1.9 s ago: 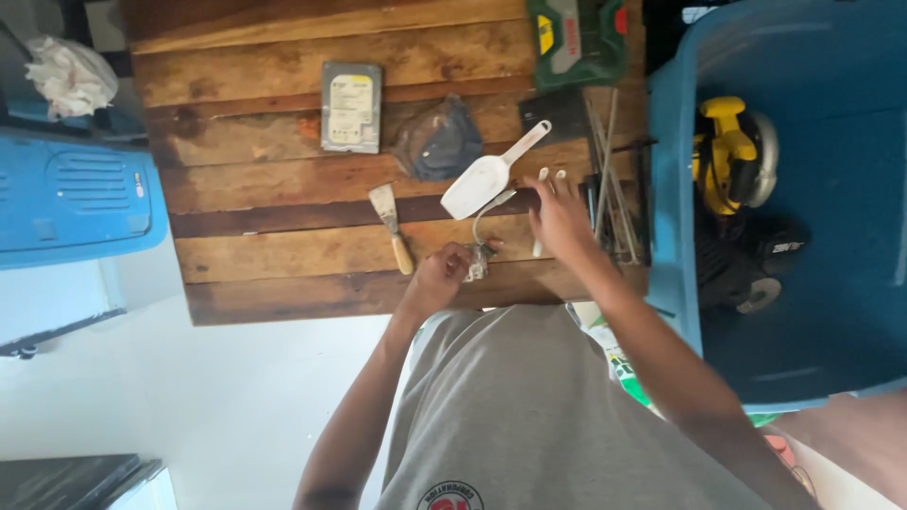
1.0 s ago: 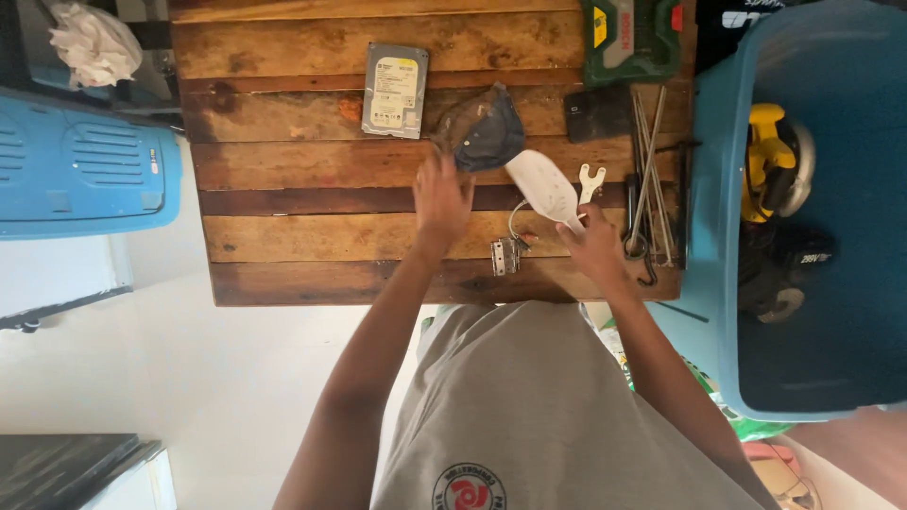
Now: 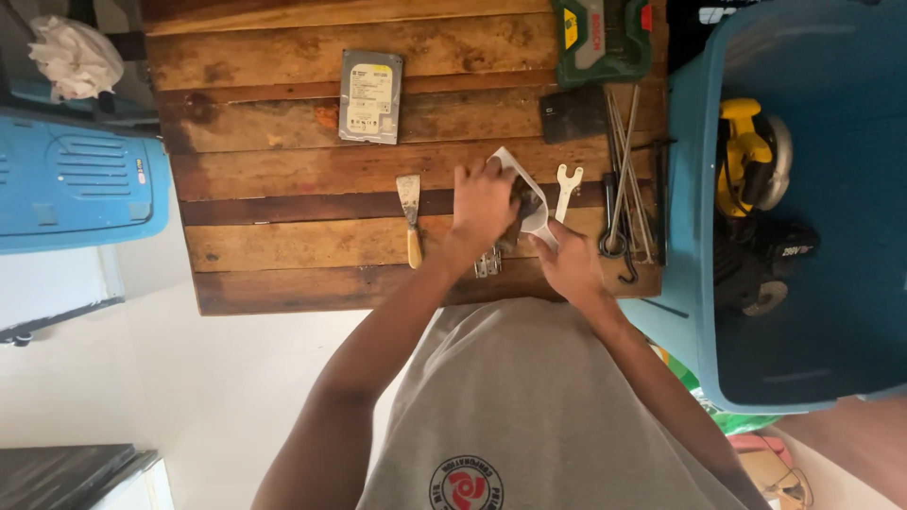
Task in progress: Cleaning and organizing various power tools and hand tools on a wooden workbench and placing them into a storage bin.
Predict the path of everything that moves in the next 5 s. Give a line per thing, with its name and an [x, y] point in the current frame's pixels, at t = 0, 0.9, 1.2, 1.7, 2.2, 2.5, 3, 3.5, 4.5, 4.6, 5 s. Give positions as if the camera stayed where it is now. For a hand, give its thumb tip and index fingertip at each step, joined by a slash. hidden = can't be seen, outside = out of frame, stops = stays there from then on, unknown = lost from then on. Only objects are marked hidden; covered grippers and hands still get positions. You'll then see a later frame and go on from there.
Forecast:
white plastic scoop: [529, 203] [534, 190] [556, 179] [574, 197] [576, 208] [590, 226] [746, 221] [816, 279] [843, 209] [833, 201] [818, 185]
gray cleaning rag: [523, 197] [476, 132] [483, 141] [580, 165] [608, 128] [569, 142] [604, 195] [684, 200] [763, 194] [763, 195] [774, 199]
left hand: [517, 206]/[511, 184] [473, 146]/[464, 107] [469, 127]/[466, 111] [572, 198]/[587, 165] [582, 179]/[596, 143] [549, 135]/[536, 124] [607, 166]/[593, 154] [690, 177]/[667, 166] [765, 171]/[749, 172] [763, 174]/[750, 174] [766, 186]/[762, 184]
right hand: [532, 237]/[545, 238] [545, 231]/[552, 216] [558, 220]/[550, 231] [567, 215]/[554, 243] [569, 231]/[565, 260] [599, 262]/[601, 296] [719, 267]/[702, 270] [780, 288]/[779, 300] [817, 237]/[821, 237] [808, 229]/[814, 230] [802, 215]/[820, 210]

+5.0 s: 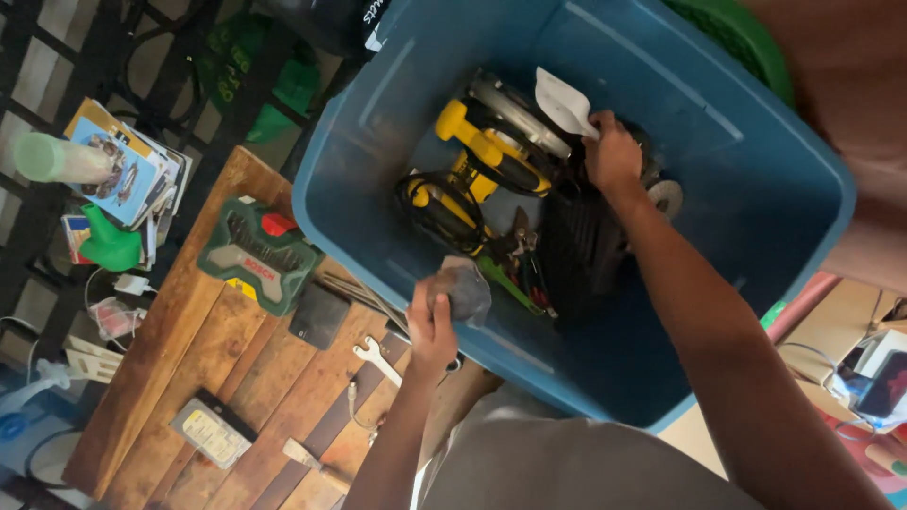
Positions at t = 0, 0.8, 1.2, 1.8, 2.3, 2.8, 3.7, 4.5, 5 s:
white plastic scoop: [565, 106] [519, 92] [522, 95] [504, 80] stops
gray cleaning rag: [462, 289] [462, 297] [461, 293] [472, 277] [465, 305] [449, 344] [408, 344] [279, 426] [292, 411]
black power bank: [319, 316] [319, 316] [319, 316] [319, 316] [319, 316] [319, 316] [326, 450] [304, 498] [315, 486]
left hand: [440, 295]/[446, 278] [445, 292]/[443, 277] [445, 291]/[441, 274] [445, 294]/[437, 276] [421, 366]/[411, 348] [350, 370]/[308, 364] [356, 505]/[272, 466] outside/[257, 467] outside/[277, 462]
right hand: [584, 139]/[594, 119] [550, 129]/[541, 99] [555, 123]/[553, 111] [491, 224]/[483, 207] [455, 341]/[462, 335] [427, 376]/[431, 357] [362, 409]/[359, 394] outside outside/[219, 503]

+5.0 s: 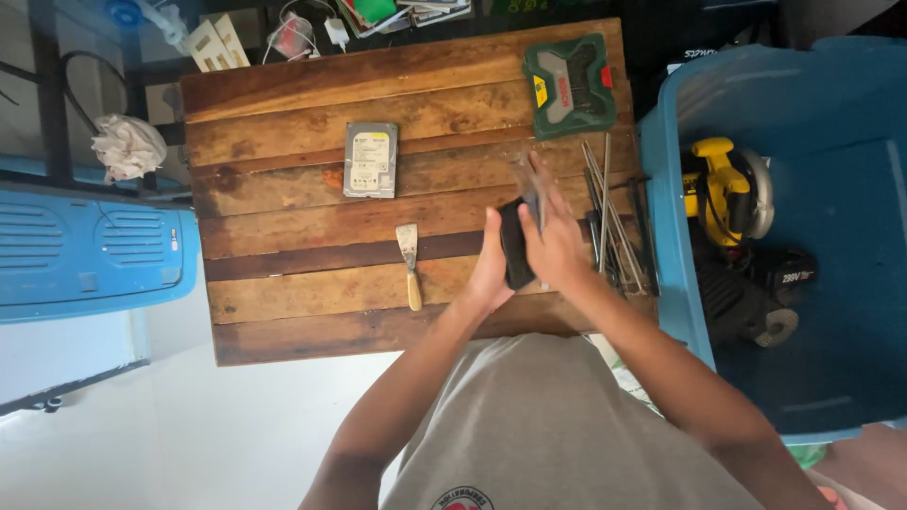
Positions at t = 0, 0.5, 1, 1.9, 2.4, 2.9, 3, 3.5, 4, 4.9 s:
gray cleaning rag: [530, 187] [550, 228] [528, 200] [532, 183] stops
black power bank: [516, 244] [466, 204] [493, 191] [499, 246] [606, 255] [723, 296] [743, 302] [693, 286] [662, 258] [654, 257]
left hand: [479, 207]/[532, 195] [415, 178]/[464, 151] [496, 204]/[507, 189] [493, 228]/[519, 240] [586, 247]/[595, 242] [711, 277]/[721, 251] [725, 272]/[735, 254] [765, 241]/[771, 244] [766, 228]/[778, 226] [758, 236]/[765, 231]
right hand: [524, 208]/[532, 161] [562, 221]/[566, 222] [523, 257]/[511, 199] [541, 255]/[550, 210] [616, 271]/[627, 251] [733, 311]/[723, 300] [754, 313]/[739, 308] [700, 290]/[708, 287] [668, 267]/[679, 262] [665, 256]/[664, 259]

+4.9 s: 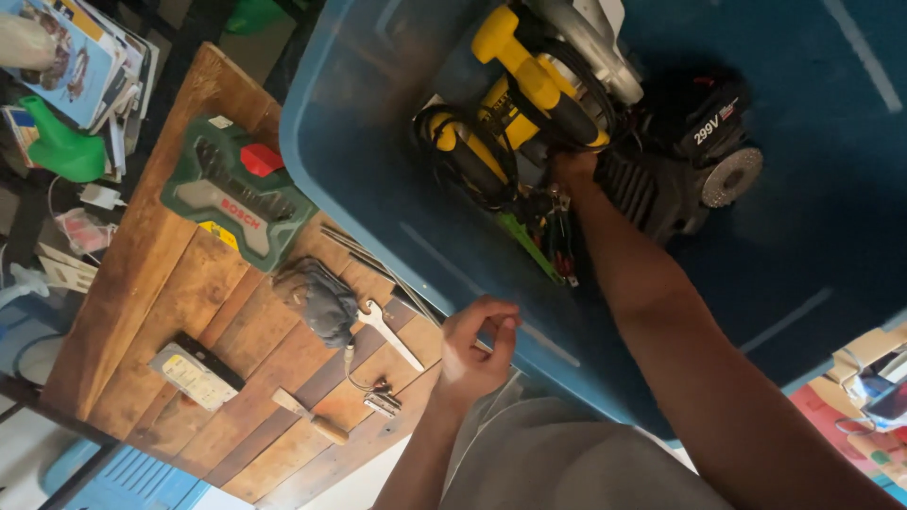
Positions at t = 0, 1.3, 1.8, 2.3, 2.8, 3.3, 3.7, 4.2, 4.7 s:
gray cleaning rag: [317, 299] [317, 299] [309, 290] [396, 292] [346, 321] [346, 361] [383, 355] [380, 347] [380, 347]
black power bank: [546, 150] hidden hidden hidden hidden hidden hidden hidden [542, 261]
short white USB cable: [349, 374] [349, 374] [349, 374] [335, 347] [313, 349] [285, 351] [326, 365] [531, 367] [702, 236]
left hand: [509, 317]/[512, 308] [323, 417]/[330, 408] [296, 439]/[295, 433] [319, 392]/[315, 388] [308, 427]/[303, 423] [282, 409]/[280, 403] [316, 418]/[314, 411] outside/[486, 502] [513, 434]/[517, 429]
right hand: [556, 142]/[561, 138] [387, 307]/[380, 300] [285, 357]/[263, 318] [367, 338]/[376, 319] [307, 376]/[318, 342] [297, 432]/[313, 409] [359, 407]/[359, 363] [532, 419]/[532, 392] [714, 208]/[728, 190]

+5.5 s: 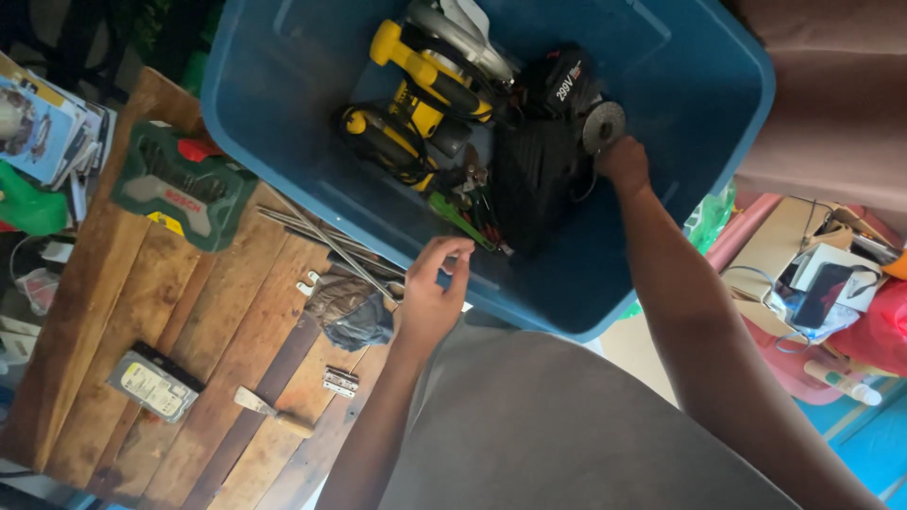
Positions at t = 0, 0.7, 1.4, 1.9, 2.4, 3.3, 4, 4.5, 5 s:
gray cleaning rag: [350, 312] [350, 312] [361, 305] [371, 274] [364, 303] [380, 270] [372, 288] [375, 264] [380, 269]
short white USB cable: [590, 186] [620, 145] stops
small metal hinge: [342, 377] [342, 377] [342, 377] [338, 380] [324, 383] [284, 391] [278, 403] [264, 409] [297, 385]
left hand: [466, 256]/[467, 244] [386, 312]/[384, 305] [360, 402]/[303, 382] [341, 400]/[308, 385] [336, 410]/[281, 393] [301, 423]/[238, 416] [296, 442]/[245, 407] [252, 443]/[240, 440] [272, 414]/[266, 404]
right hand: [604, 147]/[610, 152] [501, 195]/[492, 183] [350, 360]/[331, 347] [360, 337]/[343, 329] [319, 378]/[325, 341] [326, 312]/[315, 327] [304, 395]/[306, 382] [292, 381]/[298, 367] [328, 376]/[288, 368]

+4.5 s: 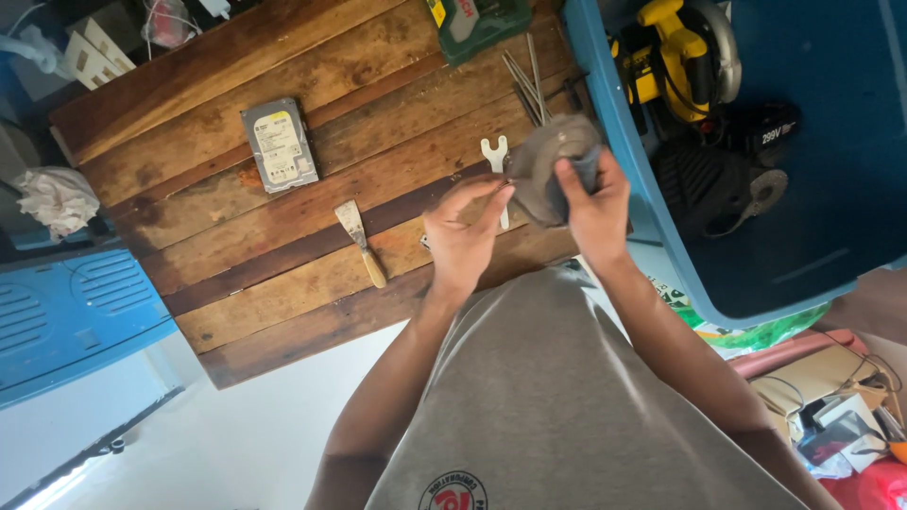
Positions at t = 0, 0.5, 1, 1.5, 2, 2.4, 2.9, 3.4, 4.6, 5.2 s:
gray cleaning rag: [556, 170] [542, 184] [496, 219] [496, 219] [496, 219] [496, 219] [496, 219] [496, 219] [528, 213] [531, 206]
small metal hinge: [510, 180] [516, 192] [574, 203] [734, 159] [642, 190] hidden hidden hidden hidden hidden
small metal hinge: [425, 241] [425, 241] [425, 241] [425, 241] [425, 241] [425, 241] [425, 241] [425, 241] [478, 231] [508, 223]
left hand: [509, 191]/[501, 181] [503, 194]/[500, 183] [564, 198]/[554, 198] [657, 162]/[654, 164] [655, 147]/[655, 148] [643, 147]/[642, 148] [632, 155]/[630, 156] [615, 171]/[615, 170] [499, 236]/[475, 206] [518, 236]/[503, 191]
right hand: [555, 168]/[561, 162] [559, 195]/[539, 163] [575, 236]/[584, 190] [745, 167]/[746, 163] [645, 189]/[644, 189] [638, 174]/[639, 179] [656, 156]/[643, 164] [636, 167]/[638, 168] [546, 211]/[547, 172] [538, 200]/[525, 193]

